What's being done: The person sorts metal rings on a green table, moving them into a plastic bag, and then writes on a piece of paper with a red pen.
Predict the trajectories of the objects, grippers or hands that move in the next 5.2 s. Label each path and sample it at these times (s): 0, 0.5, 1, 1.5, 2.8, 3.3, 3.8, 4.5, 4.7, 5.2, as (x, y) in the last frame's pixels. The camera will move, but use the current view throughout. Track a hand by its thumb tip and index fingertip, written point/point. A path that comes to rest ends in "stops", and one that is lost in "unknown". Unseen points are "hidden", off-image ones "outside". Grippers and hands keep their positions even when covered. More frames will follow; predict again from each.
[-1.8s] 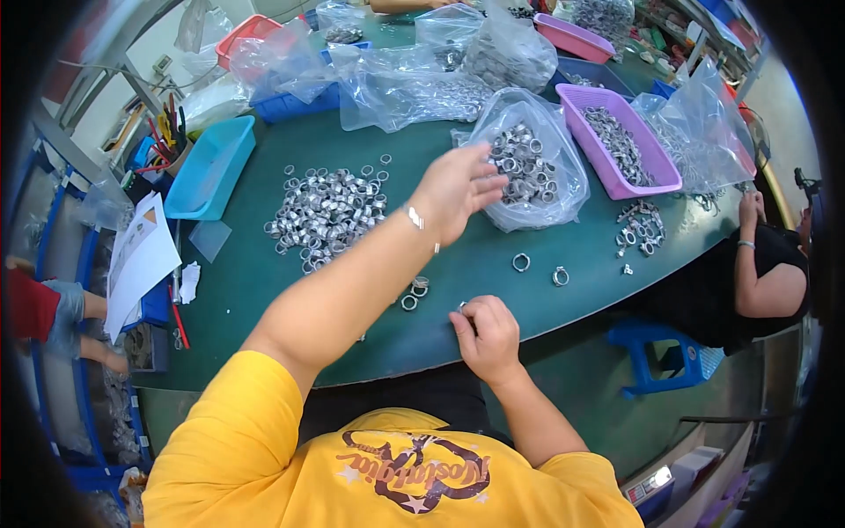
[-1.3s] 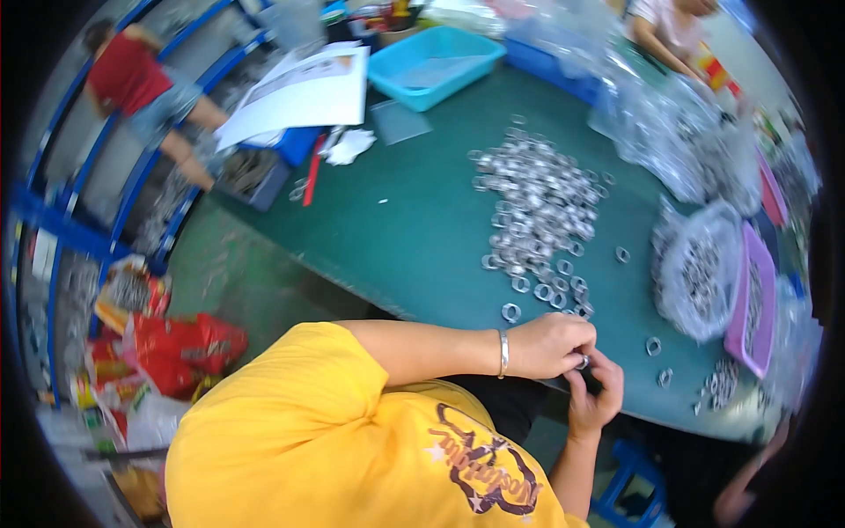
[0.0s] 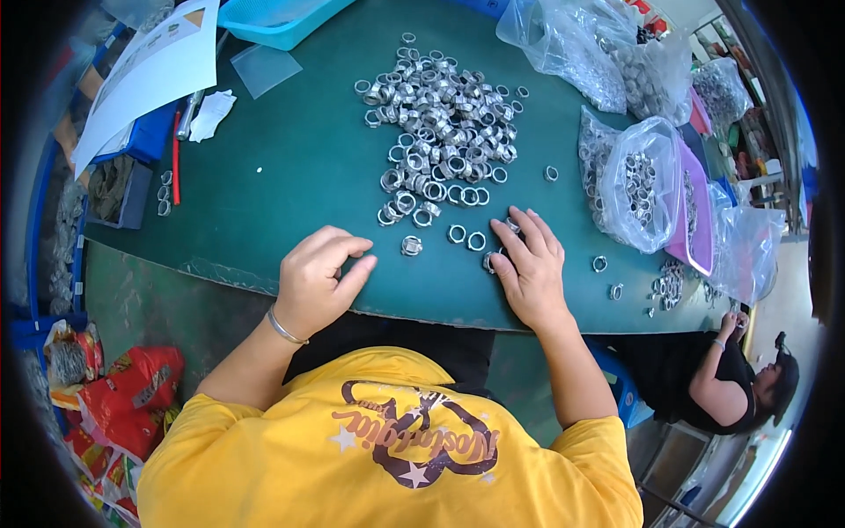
metal ring: hidden (526, 268) (530, 272) (544, 271) (544, 271) (551, 275) stops
right hand: (494, 257)/(496, 225) (555, 270)/(548, 257) (530, 287)/(541, 264) (551, 247)/(550, 226) (569, 265)/(569, 252) (544, 283)/(549, 266) (578, 270)/(576, 262) (578, 276)/(579, 262) (529, 286)/(571, 249) (544, 265)/(545, 248)

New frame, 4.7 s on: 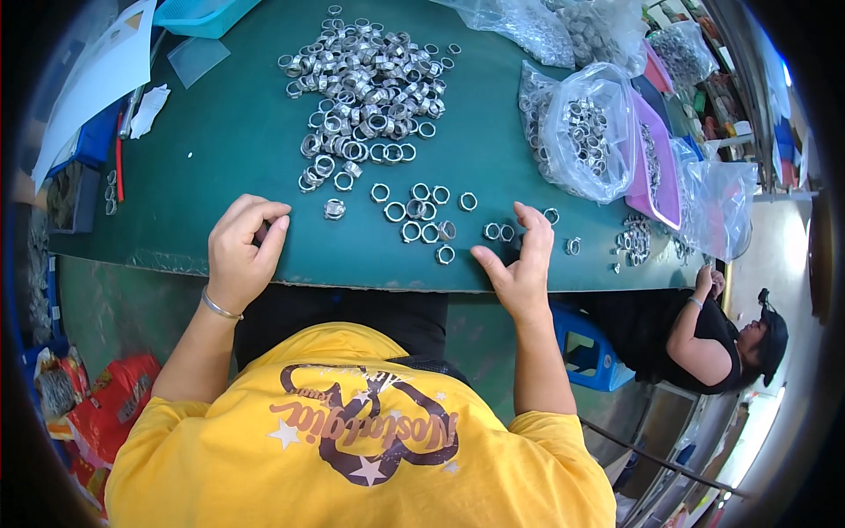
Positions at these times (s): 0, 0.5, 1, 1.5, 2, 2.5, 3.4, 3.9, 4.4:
small batch of metal rings: (422, 216) (422, 216) (422, 216) (422, 216) (422, 216) (416, 216) (428, 220) (418, 205) (403, 206)
left hand: (280, 216)/(283, 210) (281, 217)/(284, 211) (280, 218)/(283, 212) (472, 525)/(521, 502) outside (466, 476)/(492, 457) (258, 221)/(260, 215) stops
right hand: (475, 248)/(517, 205) (488, 223)/(486, 204) (475, 234)/(480, 229) (484, 243)/(498, 213) (489, 236)/(485, 222) (437, 252)/(442, 235) (420, 236)/(430, 207) (426, 197)/(423, 177) (428, 186)/(436, 155)

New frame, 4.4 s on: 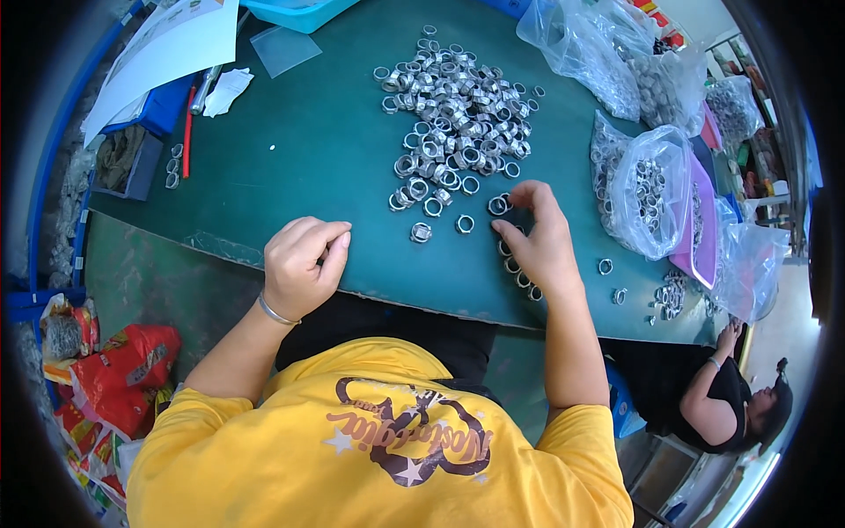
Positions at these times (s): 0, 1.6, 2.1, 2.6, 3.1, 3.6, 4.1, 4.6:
small batch of metal rings: (515, 261) (515, 261) (515, 261) (515, 261) (515, 261) (515, 261) (524, 258) (544, 261)
thick metal ring: (421, 232) (421, 232) (421, 232) (458, 214) hidden hidden hidden hidden
left hand: (341, 231)/(345, 228) (345, 233)/(348, 227) (346, 232)/(348, 228) (345, 233)/(348, 227) (345, 233)/(347, 229) (348, 233)/(351, 225) (454, 298)/(490, 197) (523, 257)/(539, 198)
right hand: (502, 222)/(515, 194) (459, 218)/(453, 194) (469, 223)/(461, 204) (465, 219)/(450, 196) (440, 221)/(437, 198) (417, 231)/(411, 211) (523, 320)/(572, 238) (481, 282)/(529, 210)

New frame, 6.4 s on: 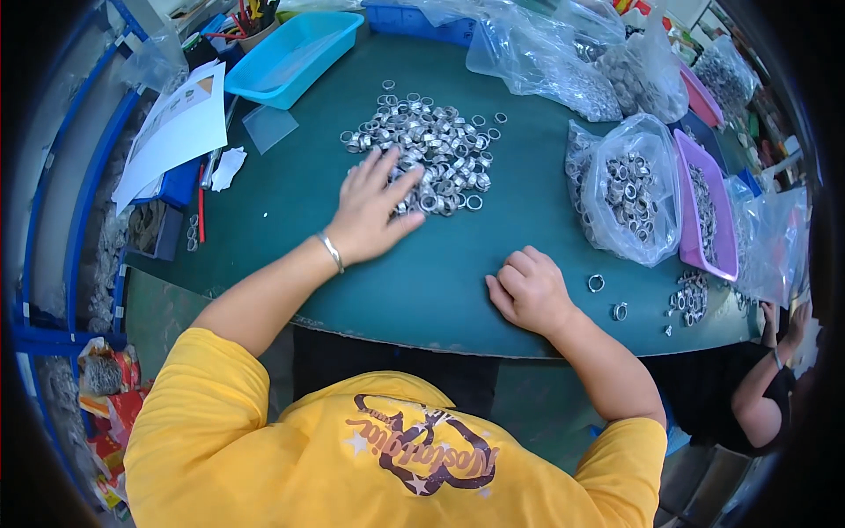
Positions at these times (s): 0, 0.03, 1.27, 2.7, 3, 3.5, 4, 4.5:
handful of metal rings: hidden hidden (456, 226) (476, 215) (480, 219) (456, 230) (441, 250) (407, 375)
left hand: (412, 207)/(411, 166) (417, 223)/(417, 177) (324, 278)/(327, 272) unknown
right hand: (489, 283)/(504, 282) (491, 280)/(507, 284) (595, 158)/(599, 160) (484, 220)/(488, 203) (480, 227)/(484, 207) (458, 244)/(461, 210) (444, 261)/(443, 241) (379, 335)/(370, 324)

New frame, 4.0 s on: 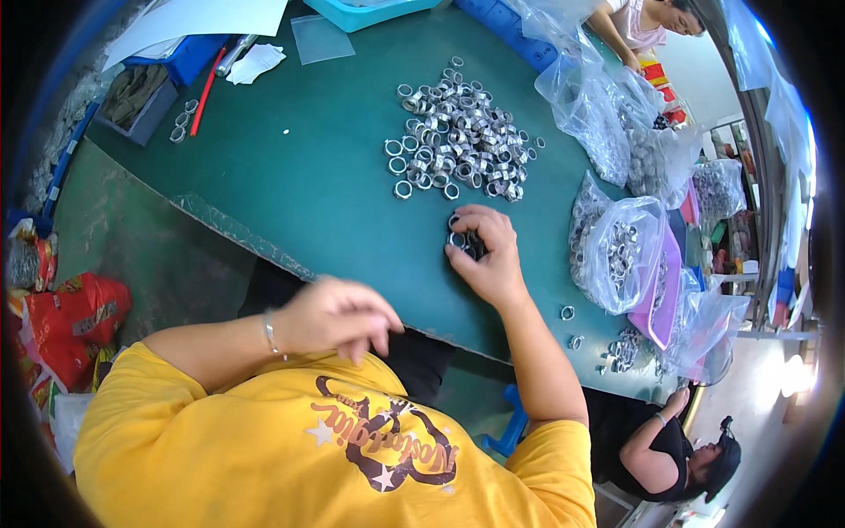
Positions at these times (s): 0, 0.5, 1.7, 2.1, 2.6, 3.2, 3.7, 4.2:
handful of metal rings: (466, 242) (389, 354) (410, 357) (410, 360) (410, 360) (414, 356) hidden hidden
small batch of metal rings: hidden hidden (467, 287) (468, 288) (467, 290) (456, 304) hidden hidden
left hand: (374, 316)/(388, 327) (400, 325)/(423, 331) (421, 339)/(436, 347) (423, 342)/(438, 350) (424, 342)/(438, 349) (425, 326)/(442, 340) (487, 341)/(500, 355) (544, 253)/(551, 278)
right hand: (449, 249)/(458, 231) (377, 306)/(374, 293) (490, 314)/(509, 296) (484, 305)/(499, 291) (492, 284)/(488, 272) (437, 326)/(445, 293) (449, 370)/(457, 370) (604, 266)/(608, 257)

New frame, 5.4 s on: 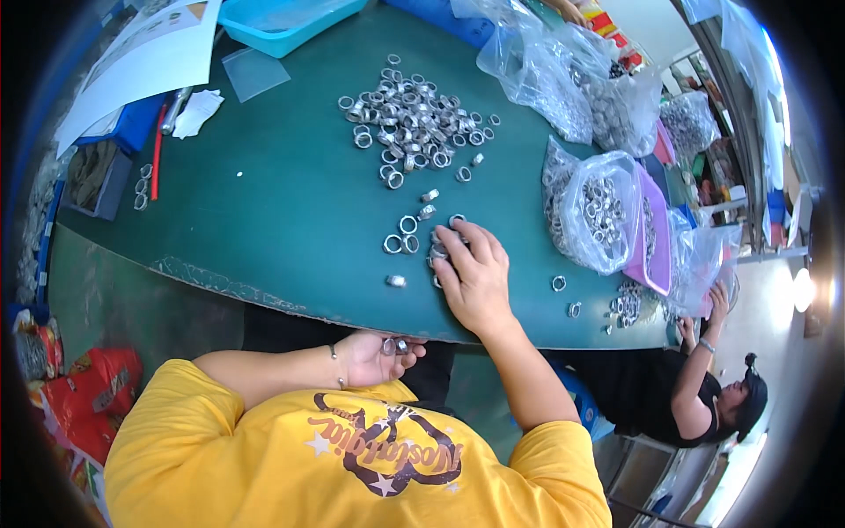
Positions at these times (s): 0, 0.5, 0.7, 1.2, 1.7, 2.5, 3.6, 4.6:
handful of metal rings: (395, 346) (398, 348) (393, 348) (390, 354) (390, 355) (395, 355) (414, 350) hidden
small batch of metal rings: (446, 246) (461, 262) (461, 262) (461, 262) (461, 262) (441, 264) hidden hidden
left hand: (409, 326)/(420, 338) (406, 323)/(431, 337) (401, 317)/(422, 330) (402, 328)/(424, 338) (405, 331)/(424, 340) (410, 331)/(424, 340) (413, 315)/(444, 327) (622, 179)/(609, 174)
right hand: (439, 261)/(441, 231) (486, 307)/(490, 294) (419, 330)/(418, 304) (477, 291)/(486, 276) (480, 278)/(485, 262) (455, 275)/(445, 251) (428, 238)/(426, 207) (631, 216)/(640, 208)

